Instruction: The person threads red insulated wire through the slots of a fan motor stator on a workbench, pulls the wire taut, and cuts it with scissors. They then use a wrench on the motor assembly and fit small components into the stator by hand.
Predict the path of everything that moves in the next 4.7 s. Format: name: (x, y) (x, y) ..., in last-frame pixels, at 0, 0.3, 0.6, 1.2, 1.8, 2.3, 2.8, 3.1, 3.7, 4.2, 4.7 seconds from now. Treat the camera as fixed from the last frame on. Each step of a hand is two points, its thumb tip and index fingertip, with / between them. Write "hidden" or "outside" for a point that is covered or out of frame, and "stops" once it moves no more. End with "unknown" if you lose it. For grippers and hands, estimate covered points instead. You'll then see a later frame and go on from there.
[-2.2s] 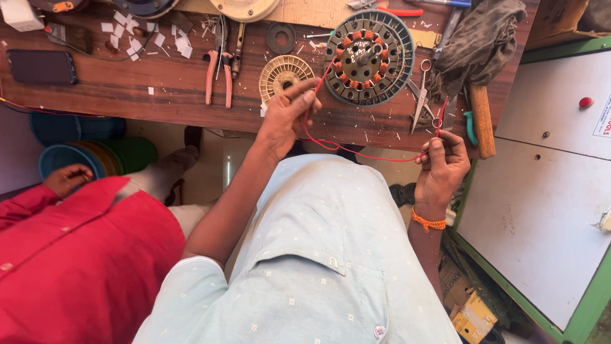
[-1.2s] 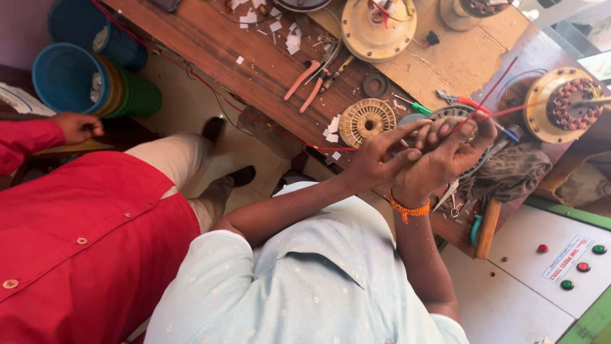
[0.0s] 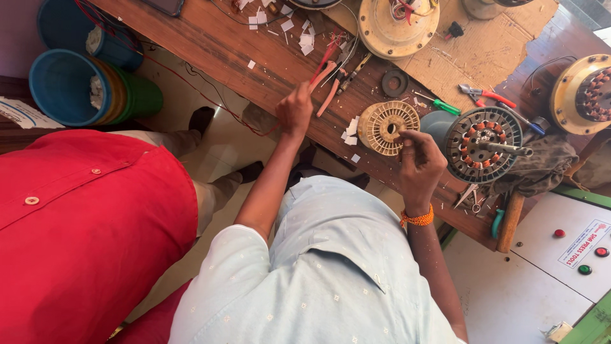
red insulated wire: (310, 86) (305, 85) (300, 73) (333, 42) (354, 55) (416, 157) stops
steel scissors: (471, 192) (471, 192) (471, 192) (471, 192) (471, 192) (476, 182) (533, 211) (543, 210) (548, 207) (542, 209) (531, 205)
fan motor stator with copper coils: (483, 145) (483, 145) (483, 145) (483, 145) (483, 145) (483, 145) (465, 129) (478, 133) stops
thin dark metal blade: hidden hidden hidden hidden hidden hidden (537, 197) (535, 191) (530, 176) (463, 171) (456, 173)
left hand: (309, 82)/(307, 80) (313, 69)/(308, 73) (305, 66)/(298, 73) (296, 43)/(294, 42) (306, 41)/(302, 34) (410, 120)/(410, 109) (442, 92)/(443, 76) (456, 155)/(427, 162) (429, 159)/(431, 159) (421, 161)/(421, 164) (424, 163)/(425, 166)
right hand: (407, 138)/(402, 133) (402, 139)/(397, 135) (400, 143)/(396, 138) (500, 248)/(499, 241) (463, 179)/(477, 176) (455, 177)/(468, 170) (515, 198)/(523, 193) (532, 191)/(526, 186) (527, 182)/(520, 180) (469, 175)/(466, 166) (465, 173)/(460, 167)

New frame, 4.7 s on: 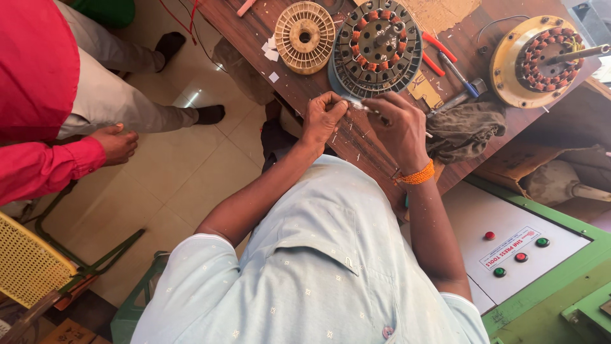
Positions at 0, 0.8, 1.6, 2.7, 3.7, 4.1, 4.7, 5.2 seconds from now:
steel scissors: (401, 121) (413, 154) (388, 189) (414, 121) (367, 188) (367, 147) (360, 143) (359, 140)
fan motor stator with copper coils: (379, 42) (379, 42) (379, 59) (377, 80) stops
thin dark metal blade: (363, 106) hidden (369, 210) (424, 130) (372, 183) (348, 130) (349, 135) (352, 133)
left hand: (346, 103)/(347, 107) (314, 99)/(314, 99) (381, 22)/(378, 42) (340, 80)/(343, 62) (352, 104)/(355, 96) (345, 100)/(352, 95) (345, 104)/(355, 99) (346, 105)/(355, 101)
right hand: (373, 109)/(366, 97) (404, 143)/(405, 138) (397, 195)/(398, 192) (418, 139)/(423, 132) (367, 186)/(368, 183) (347, 143)/(342, 146) stops

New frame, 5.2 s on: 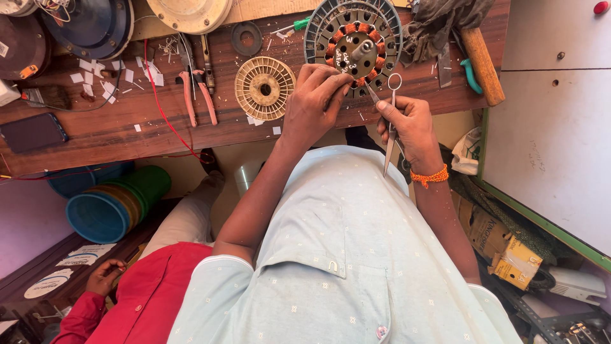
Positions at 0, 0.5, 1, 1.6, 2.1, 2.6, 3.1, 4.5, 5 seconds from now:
steel scissors: (392, 122) (394, 123) (390, 121) (398, 109) (417, 99) (433, 99) (428, 92) (369, 95) (368, 94)
thin dark metal blade: (373, 95) (374, 97) (369, 94) (374, 98) (395, 93) (414, 78) (403, 89) (357, 91) (357, 89)
right hand: (380, 104)/(378, 111) (382, 104)/(378, 112) (381, 99)/(373, 107) (385, 108)/(383, 102) (401, 104)/(403, 95) (419, 90)/(421, 82) (408, 101)/(411, 93) (361, 101)/(369, 96) (361, 102)/(368, 96)

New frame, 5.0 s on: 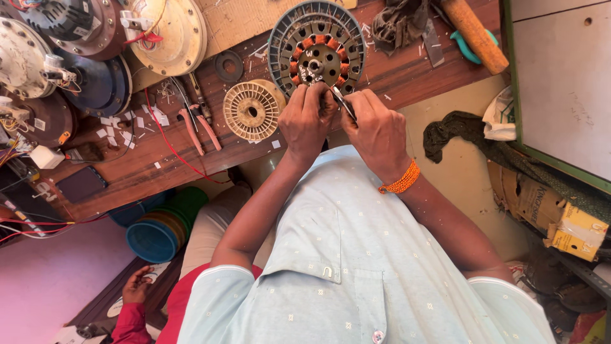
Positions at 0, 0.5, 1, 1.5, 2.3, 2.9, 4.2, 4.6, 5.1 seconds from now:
red insulated wire: (167, 141) (167, 141) (167, 141) (167, 141) (167, 141) (187, 143) (395, 139) (399, 124) (426, 92)
steel scissors: (344, 103) (409, 86) (456, 88) (472, 67) (391, 74) stops
fan motor stator with copper coils: (319, 63) (319, 63) (331, 47) (326, 51) (322, 58) stops
thin dark metal blade: (336, 97) (390, 77) (453, 56) hidden hidden hidden hidden hidden hidden
left hand: (328, 92)/(322, 91) (327, 95)/(320, 85) (340, 76)/(337, 66) (354, 60)/(344, 50) (147, 119)/(155, 124) (174, 130)/(180, 119) (390, 152)/(377, 130) (399, 127)/(397, 118) (379, 118)/(388, 111)
right hand: (344, 108)/(349, 102) (397, 88)/(399, 81) (454, 71)/(454, 69) (468, 47)/(466, 42) (422, 44)/(417, 38) (445, 88)/(440, 83) (409, 138)/(401, 140) (406, 131)/(404, 126) outside

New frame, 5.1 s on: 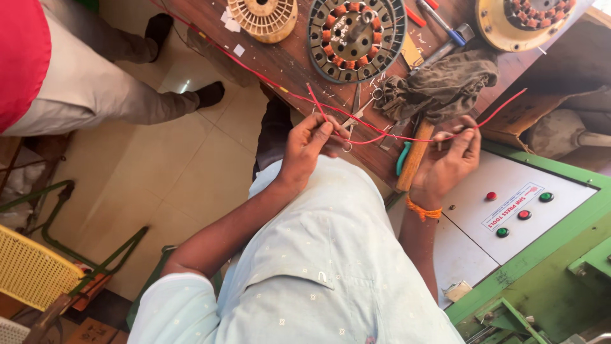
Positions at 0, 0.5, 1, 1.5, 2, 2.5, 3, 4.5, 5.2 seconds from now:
red insulated wire: (368, 140) (368, 128) (375, 121) (378, 120) (374, 118) stops
left hand: (328, 121)/(336, 125) (322, 108)/(327, 103) (320, 105)/(325, 105) (321, 104)/(327, 106) (320, 104)/(326, 107) (322, 105)/(327, 108) stops
right hand: (469, 130)/(462, 119) (465, 97)/(475, 85) (463, 76)/(466, 62) (466, 72)/(469, 59) (435, 61)/(435, 49) (433, 59)/(433, 48) (429, 60)/(430, 50) stops

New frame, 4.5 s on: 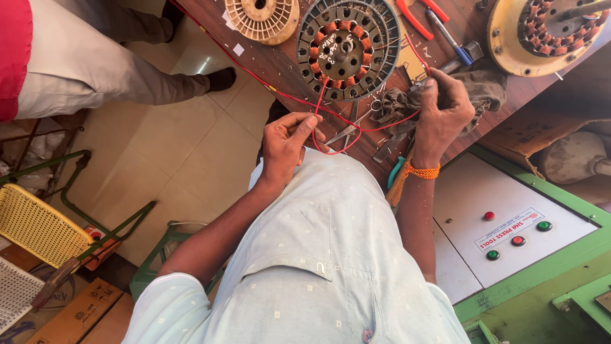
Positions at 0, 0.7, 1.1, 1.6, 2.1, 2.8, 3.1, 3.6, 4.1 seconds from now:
red insulated wire: (358, 136) (357, 136) (357, 136) (358, 137) (363, 141) (343, 154) (335, 150) (326, 150) (322, 146)
left hand: (312, 120)/(319, 120) (312, 119)/(320, 120) (311, 118)/(319, 120) (311, 117)/(319, 119) (319, 139)/(328, 137) (299, 121)/(308, 113) (297, 117)/(303, 112) stops
right hand: (430, 80)/(431, 70) (430, 82)/(431, 72) (430, 82)/(431, 73) (432, 83)/(433, 73) (455, 113)/(459, 97) (406, 153)/(406, 151) (391, 148)/(390, 149) (369, 145)/(371, 146) (367, 144)/(370, 146)

